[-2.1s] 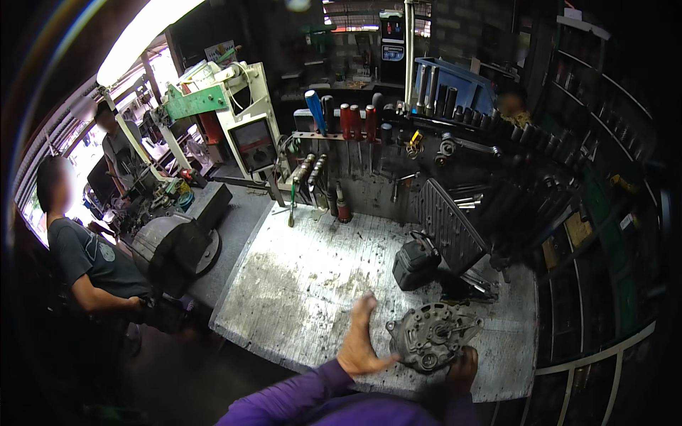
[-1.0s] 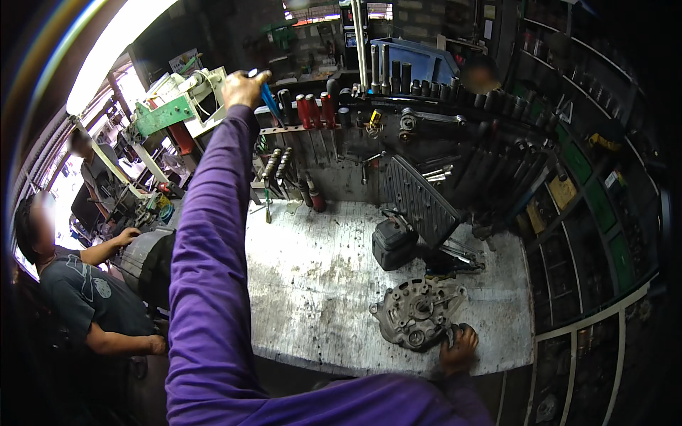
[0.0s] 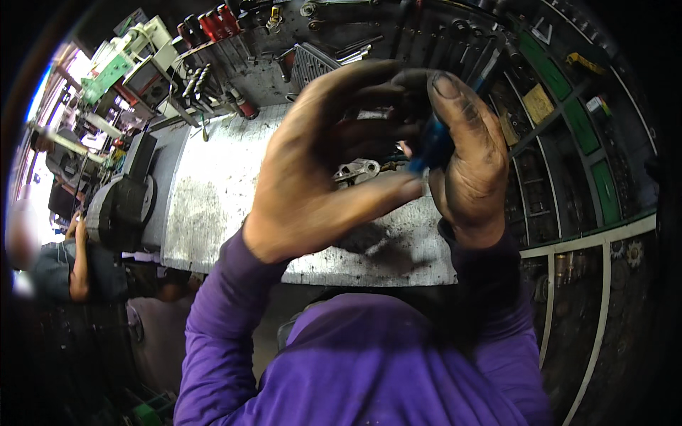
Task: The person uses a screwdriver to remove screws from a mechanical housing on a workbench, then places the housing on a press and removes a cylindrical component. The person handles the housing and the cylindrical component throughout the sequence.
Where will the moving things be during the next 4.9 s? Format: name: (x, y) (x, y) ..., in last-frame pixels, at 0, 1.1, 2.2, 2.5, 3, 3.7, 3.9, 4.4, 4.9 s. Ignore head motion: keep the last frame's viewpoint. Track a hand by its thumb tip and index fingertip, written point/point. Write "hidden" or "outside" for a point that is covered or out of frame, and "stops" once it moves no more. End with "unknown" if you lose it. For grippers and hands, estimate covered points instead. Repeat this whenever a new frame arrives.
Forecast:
blue-handled screwdriver: (428, 149) (327, 189) (322, 208) (322, 204) (291, 204) (248, 196) (164, 246) (250, 215) (245, 214)
round gray metal alternator housing: (362, 181) (328, 184) (327, 199) (319, 194) (330, 195) (326, 192) (330, 201) (316, 195) (326, 211)
left hand: (405, 177)/(370, 84) (361, 216)/(353, 198) (369, 237)/(349, 171) (354, 206)/(346, 170) (339, 244)/(334, 152) (348, 230)/(315, 152) (349, 231)/(317, 152) (344, 231)/(281, 173) (341, 226)/(329, 200)
right hand: (441, 65)/(404, 78) (361, 77)/(329, 108) (323, 166)/(359, 178) (286, 171)/(329, 178) (321, 192)/(336, 195) (273, 116)/(259, 129) (240, 163)/(231, 177) (263, 140)/(265, 133) (279, 129)/(257, 154)

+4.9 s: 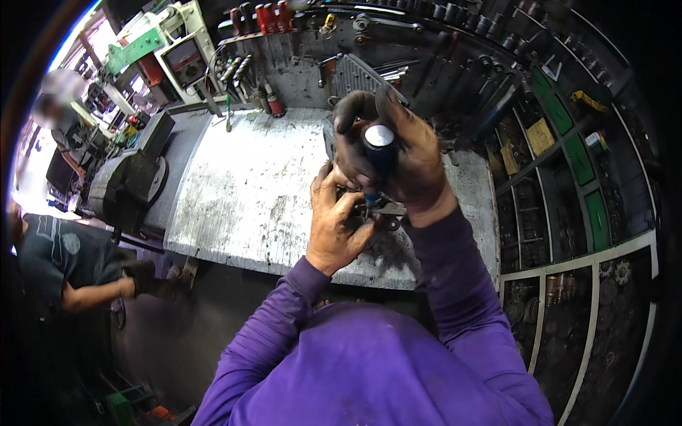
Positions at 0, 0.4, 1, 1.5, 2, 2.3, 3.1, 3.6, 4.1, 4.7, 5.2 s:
blue-handled screwdriver: (376, 165) (371, 166) (371, 167) (367, 152) (374, 162) (382, 177) (373, 165) (365, 168) (366, 165) (368, 162) (396, 178)
round gray metal alternator housing: (364, 206) (355, 214) (351, 219) (348, 214) (347, 209) (345, 211) (351, 215) (349, 218) (351, 216) (357, 218) (376, 188)
left hand: (372, 222)/(365, 196) (362, 228)/(357, 214) (356, 231)/(350, 217) (358, 227)/(349, 211) (359, 227)/(349, 211) (360, 228)/(350, 213) (362, 226)/(351, 209) (360, 228)/(351, 210) (362, 227)/(354, 209) (359, 228)/(358, 206) (376, 226)/(377, 205)
right hand: (374, 117)/(345, 134) (363, 128)/(334, 136) (359, 133)/(343, 117) (359, 135)/(343, 138) (361, 126)/(348, 118) (362, 134)/(356, 122) (371, 112)/(339, 132) (350, 129)/(339, 110) (360, 126)/(350, 112) (366, 119)/(350, 122) (446, 129)/(390, 118)

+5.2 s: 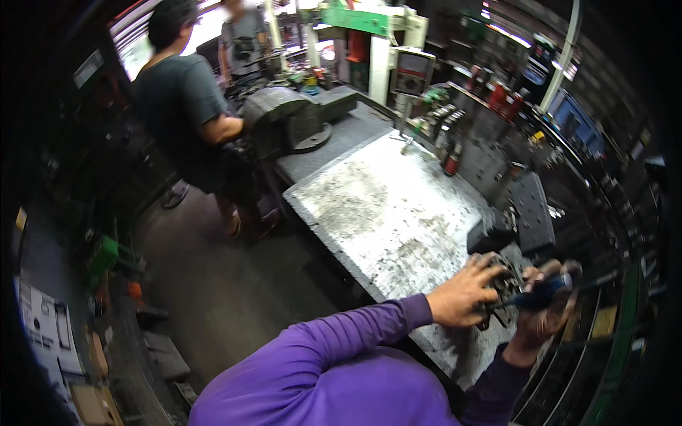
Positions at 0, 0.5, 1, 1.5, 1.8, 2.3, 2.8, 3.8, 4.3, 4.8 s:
blue-handled screwdriver: (536, 297) (534, 288) (545, 288) (533, 283) (579, 326) (504, 356) (496, 348) stops
round gray metal alternator housing: (499, 290) (502, 283) (500, 288) (495, 297) (495, 291) (485, 286) (481, 285) (462, 280) stops
left hand: (478, 316)/(492, 301) (484, 315)/(496, 303) (481, 318)/(497, 305) (474, 315)/(485, 302) (472, 313)/(477, 303) (459, 314)/(471, 305) (456, 301)/(466, 294) (435, 277)/(440, 267) (428, 282)/(436, 274) (435, 280)/(439, 271)
right hand: (580, 287)/(557, 258) (572, 276)/(554, 256) (577, 268)/(564, 252) (584, 246)/(536, 231) (630, 330)/(605, 295) (501, 348)/(503, 350) (490, 346)/(498, 347) stops

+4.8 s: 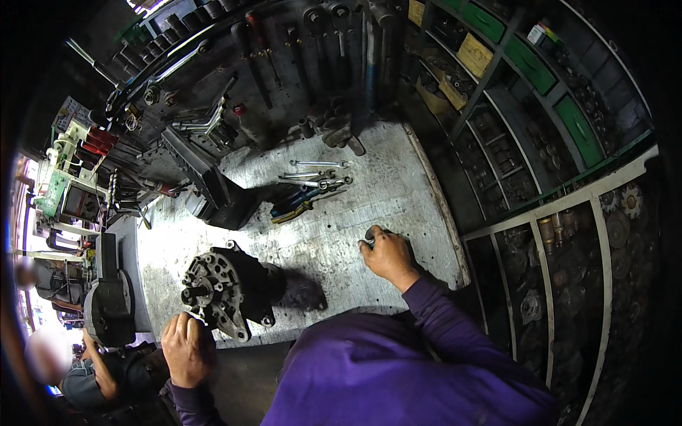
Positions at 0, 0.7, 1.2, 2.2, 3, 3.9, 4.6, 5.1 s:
blue-handled screwdriver: (371, 237) (370, 237) (371, 237) (309, 307) (233, 338) (222, 365) (152, 377) (173, 347)
left hand: (205, 331)/(192, 332) (202, 334)/(190, 330) (208, 329)/(192, 322) (241, 323)/(218, 314) (234, 326)/(212, 312) (252, 327)/(196, 272) (256, 318)/(201, 269) (259, 321)/(201, 266)
right hand: (361, 244)/(372, 234) (362, 244)/(371, 234) (362, 243)/(372, 235) (295, 314)/(295, 298) (218, 323)/(233, 316) outside/(168, 345) (152, 421)/(155, 345) (163, 344)/(167, 339)

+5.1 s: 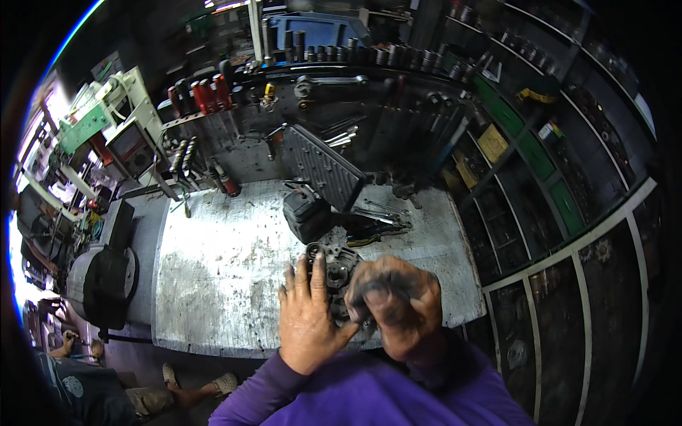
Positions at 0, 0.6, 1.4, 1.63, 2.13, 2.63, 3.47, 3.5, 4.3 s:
blue-handled screwdriver: (375, 298) (303, 307) (329, 277) (311, 272) (331, 297) (335, 272) (329, 334) (337, 331) (350, 303)
round gray metal alternator housing: (332, 277) (329, 279) (339, 277) (327, 309) (328, 309) (329, 309) (341, 324) (341, 322) (337, 272)
left hand: (352, 318)/(323, 254) (336, 294)/(341, 258) (338, 307)/(339, 256) (349, 312)/(332, 264) (346, 310)/(324, 272) (347, 314)/(325, 272) (335, 329)/(324, 296) (337, 330)/(328, 300) (346, 311)/(338, 296)
right hand: (360, 296)/(353, 296) (348, 334)/(348, 321) (341, 274)/(319, 281) (309, 267)/(269, 278) (324, 330)/(296, 323) (295, 293)/(280, 272) (323, 333)/(292, 321) (334, 346)/(300, 338) (381, 256)/(337, 288)

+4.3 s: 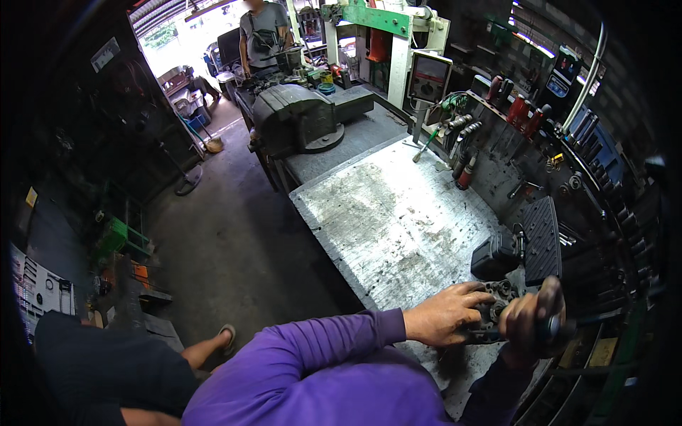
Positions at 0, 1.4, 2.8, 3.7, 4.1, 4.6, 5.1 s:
blue-handled screwdriver: (538, 330) (560, 339) hidden hidden hidden hidden hidden
left hand: (463, 338)/(474, 325) (446, 337)/(472, 316) (528, 274)/(542, 246) (522, 269)/(530, 246) (521, 264)/(528, 243) (518, 262)/(525, 242) (515, 258)/(520, 238)
right hand: (579, 320)/(541, 316) (593, 340)/(591, 298) unknown

